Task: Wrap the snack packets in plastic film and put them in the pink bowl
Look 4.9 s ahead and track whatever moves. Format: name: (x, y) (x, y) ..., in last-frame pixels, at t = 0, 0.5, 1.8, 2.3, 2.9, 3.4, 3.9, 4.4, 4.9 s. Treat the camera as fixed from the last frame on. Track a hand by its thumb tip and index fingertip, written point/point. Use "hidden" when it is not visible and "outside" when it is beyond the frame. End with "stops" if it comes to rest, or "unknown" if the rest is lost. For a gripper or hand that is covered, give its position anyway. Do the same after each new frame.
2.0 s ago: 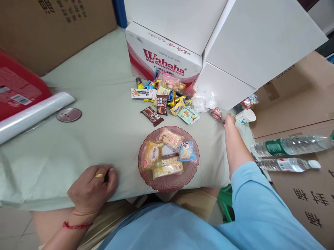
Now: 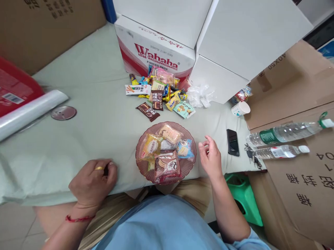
pink bowl: (166, 153) (191, 144) (212, 114) stops
red film-wrapped biscuit packet: (168, 167) (192, 156) (214, 118) stops
clear plastic film sheet: (206, 94) (206, 94) (206, 94) (205, 92) (183, 149) (171, 149) (172, 153) (170, 163) (176, 160)
left hand: (108, 163)/(111, 163) (108, 162)/(110, 163) (107, 164)/(111, 164) (108, 164)/(111, 164) (170, 156)/(170, 147) (163, 152)/(163, 154) (160, 152)/(159, 161) (156, 151)/(152, 158) (160, 160)/(162, 159)
right hand: (198, 145)/(199, 138) (211, 151)/(209, 148) (215, 89)/(215, 88) (216, 91)/(215, 91) (187, 144)/(185, 143) (173, 153)/(176, 146) (190, 149)/(190, 146) (178, 152)/(179, 152) (184, 150)/(187, 147)

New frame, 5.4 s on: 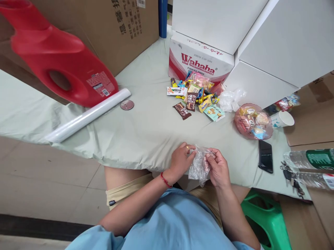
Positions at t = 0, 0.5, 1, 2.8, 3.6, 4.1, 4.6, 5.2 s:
clear plastic film sheet: (200, 165) (199, 156) (197, 153) (193, 157) (182, 155) (190, 151) (185, 152) (184, 150)
left hand: (195, 152)/(197, 151) (174, 144)/(172, 144) (167, 138)/(163, 132) (170, 165)/(162, 171) (157, 148)/(157, 148) (182, 139)/(182, 128) (179, 139)/(179, 127) (177, 139)/(177, 125)
right hand: (206, 153)/(207, 151) (218, 150)/(219, 152) (215, 152)/(215, 149) unknown

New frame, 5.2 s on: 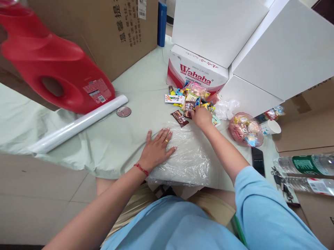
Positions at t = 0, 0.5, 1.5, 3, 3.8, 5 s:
brown cocoa snack packet: (189, 109) (183, 112) (182, 121) (195, 150) (179, 148) (182, 149)
brown cocoa snack packet: (180, 119) (180, 119) (181, 123) (194, 152) (178, 149) (182, 150)
left hand: (175, 147)/(175, 133) (175, 147)/(174, 133) (173, 146)/(174, 134) (174, 146)/(174, 133) (171, 143)/(172, 132) (155, 153)/(155, 157)
right hand: (192, 110)/(195, 111) (182, 115)/(187, 113) (181, 125)/(184, 121) (196, 157)/(193, 144) (179, 155)/(177, 141) (204, 165)/(200, 169)

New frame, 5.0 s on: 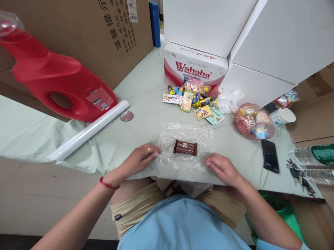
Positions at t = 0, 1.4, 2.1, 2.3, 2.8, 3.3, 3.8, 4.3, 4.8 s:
clear plastic film sheet: (185, 153) (185, 140) (176, 145) (185, 145) (190, 148) (179, 144) (173, 142) (181, 163) (266, 122)
brown cocoa snack packet: (185, 148) (185, 148) (179, 146) (185, 145) (186, 147) (178, 144) (172, 142) (181, 162) (266, 122)
brown cocoa snack packet: (185, 149) (185, 149) (180, 146) (182, 147) (186, 147) (179, 145) (180, 153) (181, 164) (265, 124)
left hand: (158, 153)/(159, 157) (168, 139)/(162, 130) (167, 138)/(169, 138) (179, 144)/(183, 144) (188, 161)/(188, 144) (187, 161)/(190, 149) (173, 177)/(180, 170) (178, 160)/(177, 155) (154, 153)/(153, 150)
right hand: (208, 162)/(205, 166) (189, 128)/(188, 129) (183, 153)/(179, 156) (184, 154)/(181, 157) (202, 150)/(205, 144) (186, 140)/(186, 143) (171, 148)/(175, 142) (190, 157)/(187, 148) (271, 121)/(275, 119)

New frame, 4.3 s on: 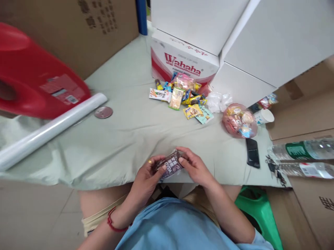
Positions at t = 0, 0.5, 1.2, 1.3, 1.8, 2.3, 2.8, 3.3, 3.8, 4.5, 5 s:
clear plastic film sheet: (170, 165) (253, 123) (240, 121) stops
brown cocoa snack packet: (170, 165) (252, 123) (240, 122) stops
brown cocoa snack packet: (170, 167) (250, 124) (240, 123) (239, 123) hidden hidden hidden hidden hidden hidden hidden
clear plastic film sheet: (225, 101) (225, 101) (225, 101) (225, 101) (225, 101) (227, 101) (197, 167) (183, 168) (190, 172) (178, 162) (178, 172)
left hand: (166, 163)/(165, 157) (139, 156)/(137, 152) (135, 160)/(138, 157) (134, 160)/(137, 157) (134, 161)/(138, 157) (134, 159)/(138, 157) (182, 172)/(181, 169) (181, 166)/(178, 168) (179, 173)/(179, 160) (169, 154)/(167, 159) (173, 161)/(168, 159)
right hand: (180, 159)/(176, 149) (257, 122)/(260, 120) (243, 121)/(244, 118) (242, 123)/(242, 119) (241, 100)/(240, 100) (233, 99)/(234, 104) (199, 160)/(198, 161) (189, 166)/(188, 161) (200, 166)/(199, 164) (203, 163)/(202, 162) (191, 165)/(190, 169)

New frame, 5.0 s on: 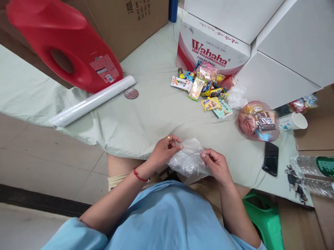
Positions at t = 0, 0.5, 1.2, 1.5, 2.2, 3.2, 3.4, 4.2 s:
clear plastic film sheet: (187, 158) (205, 153) (203, 154) (198, 149) (195, 154) (192, 145) (191, 145) (188, 139)
left hand: (185, 146)/(180, 144) (192, 152)/(190, 151) (186, 150)/(177, 147) (177, 145)/(170, 138) (178, 149)/(172, 141) (163, 140)/(155, 135) (164, 140)/(167, 134) (178, 132)/(182, 120)
right hand: (201, 153)/(199, 158) (218, 156)/(214, 159) (237, 156)/(234, 157) (234, 150)/(232, 152) (197, 149)/(194, 140) (221, 165)/(212, 160) (223, 155)/(215, 157) (197, 148)/(193, 137)

